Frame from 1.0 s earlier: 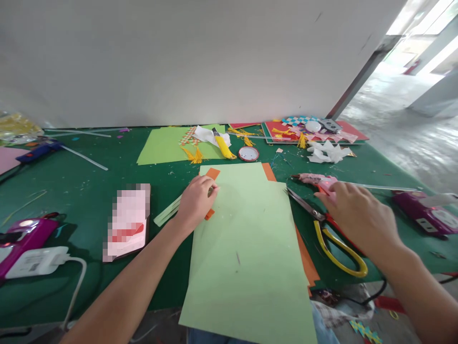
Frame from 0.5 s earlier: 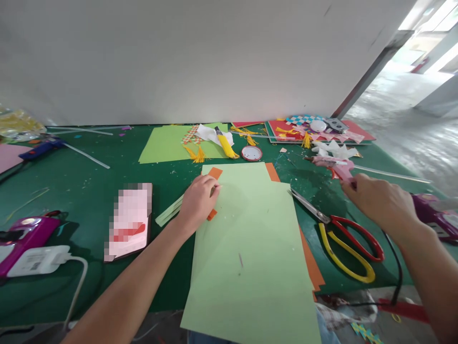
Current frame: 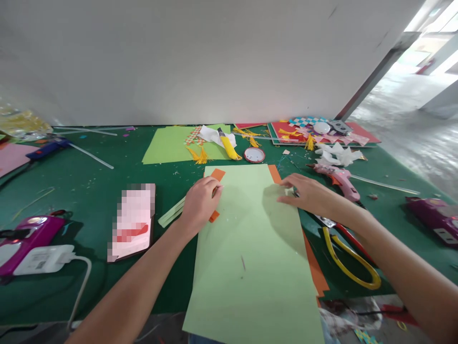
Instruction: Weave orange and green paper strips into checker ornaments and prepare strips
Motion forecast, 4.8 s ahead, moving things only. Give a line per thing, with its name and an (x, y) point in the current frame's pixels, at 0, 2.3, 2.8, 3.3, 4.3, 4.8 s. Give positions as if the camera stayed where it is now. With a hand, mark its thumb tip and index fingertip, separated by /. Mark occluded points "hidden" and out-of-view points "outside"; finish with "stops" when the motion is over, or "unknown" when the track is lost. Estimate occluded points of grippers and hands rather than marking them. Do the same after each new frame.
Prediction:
large light green paper sheet: (252, 253) hidden (206, 268) (272, 239) (254, 241) (256, 249)
orange and green woven strip piece: (176, 209) (176, 209) (176, 209) (176, 209) (181, 193) (243, 192)
right hand: (281, 196)/(283, 188) (247, 193)/(244, 190) (233, 202)/(231, 191) (350, 162)/(346, 176) (242, 284)/(238, 294) (269, 239)/(249, 236)

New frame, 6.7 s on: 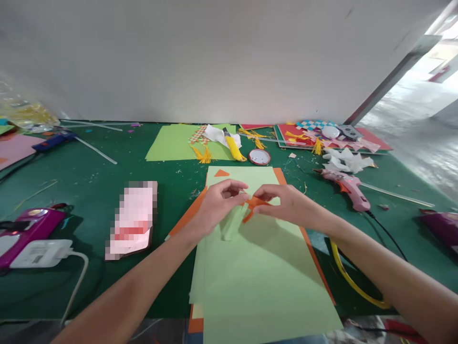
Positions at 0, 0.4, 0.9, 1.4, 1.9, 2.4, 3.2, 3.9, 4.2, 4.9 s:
orange and green woven strip piece: (246, 206) (252, 203) (252, 198) (253, 201) (252, 201) (252, 201) (253, 203) (255, 198) (255, 196) (255, 195)
left hand: (250, 195)/(248, 190) (250, 193)/(249, 193) (253, 199)/(250, 200) (249, 194)/(239, 209) (248, 192)/(244, 207) (250, 194)/(245, 207) stops
right hand: (255, 210)/(253, 204) (255, 204)/(261, 209) (256, 195)/(257, 205) (253, 199)/(256, 207) (253, 200)/(260, 210) (254, 200)/(255, 206) (253, 200)/(259, 209) (253, 202)/(265, 209) (254, 202)/(266, 207) (254, 205)/(262, 211)

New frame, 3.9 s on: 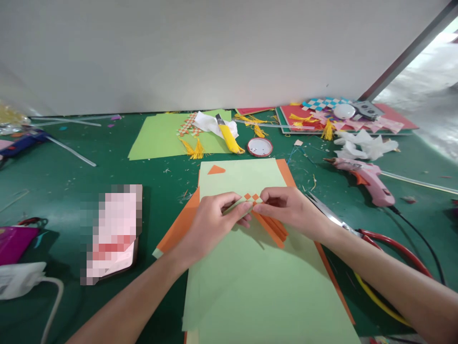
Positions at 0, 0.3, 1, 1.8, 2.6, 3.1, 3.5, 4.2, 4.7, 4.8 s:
orange and green woven strip piece: (255, 204) (255, 202) (255, 200) (257, 208) (263, 214) (263, 215) (264, 218) (260, 209) stops
left hand: (253, 204)/(246, 219) (254, 206)/(245, 221) (252, 201)/(246, 217) (246, 199)/(253, 198) (252, 214)/(263, 206) (251, 213)/(265, 211) (250, 215)/(266, 209) (256, 216)/(258, 195) stops
right hand: (253, 209)/(268, 215) (254, 208)/(269, 213) (253, 213)/(264, 218) (259, 220)/(264, 220) (263, 216)/(265, 221) (261, 215)/(270, 225) (261, 217)/(278, 225) (257, 224)/(277, 217) (257, 224)/(283, 210) (256, 224)/(283, 211)

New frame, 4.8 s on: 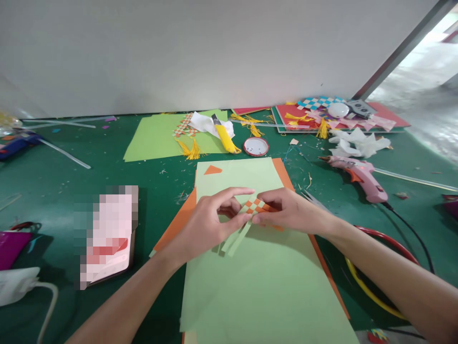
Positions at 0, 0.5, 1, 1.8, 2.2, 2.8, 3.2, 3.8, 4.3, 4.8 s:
orange and green woven strip piece: (255, 209) (254, 205) (253, 204) (252, 206) (250, 206) (251, 210) (251, 212) (251, 210) (251, 208) (248, 233)
left hand: (251, 216)/(255, 195) (253, 218)/(253, 198) (250, 214)/(248, 196) (247, 204)/(241, 224) (249, 211)/(241, 227) (248, 204)/(238, 224) (247, 206)/(241, 224) (248, 205)/(237, 220) (248, 216)/(248, 209) (246, 233)/(251, 235)
right hand: (252, 223)/(279, 210) (252, 217)/(264, 218) (254, 215)/(265, 216) (252, 221)/(276, 214) (252, 216)/(267, 219) (253, 210)/(257, 214) (253, 212)/(256, 215) (254, 213)/(259, 217) (257, 210)/(257, 215) (258, 232)/(261, 236)

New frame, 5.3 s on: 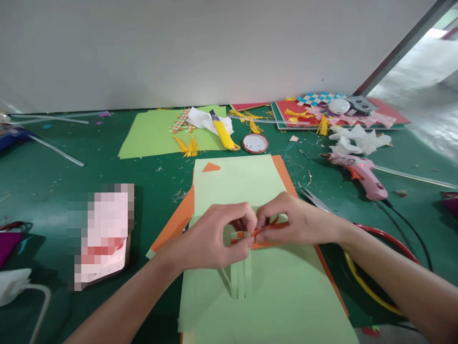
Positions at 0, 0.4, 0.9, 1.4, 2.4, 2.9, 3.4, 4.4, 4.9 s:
orange and green woven strip piece: (248, 239) (247, 236) (245, 219) (245, 218) (247, 206) (249, 201) (252, 206) (259, 210) (258, 209)
left hand: (245, 241)/(251, 241) (250, 240)/(256, 230) (255, 227)/(252, 209) (254, 225)/(254, 211) (256, 222)/(255, 197) (252, 212)/(248, 226) (252, 216)/(252, 228) (245, 215)/(259, 189) (242, 205)/(254, 191)
right hand: (256, 240)/(256, 242) (258, 236)/(264, 241) (256, 229)/(263, 228) (256, 225)/(268, 228) (255, 212)/(263, 221) (256, 205)/(269, 215) (254, 213)/(258, 213) (262, 220)/(262, 221) (259, 218)/(268, 220)

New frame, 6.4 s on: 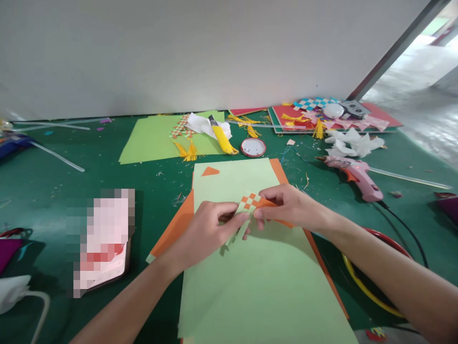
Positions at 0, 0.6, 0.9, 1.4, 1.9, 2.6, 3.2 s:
orange and green woven strip piece: (252, 204) (254, 211) (257, 215) (257, 215) (254, 214) stops
left hand: (247, 216)/(228, 233) (251, 221)/(239, 241) (243, 219)/(258, 204) (244, 218)/(260, 210) (243, 214)/(246, 218) stops
right hand: (253, 216)/(263, 222) (252, 215)/(258, 217) (256, 219)/(262, 220) (256, 221)/(262, 222) (252, 218)/(254, 218) (254, 210)/(257, 214) (255, 210)/(256, 214)

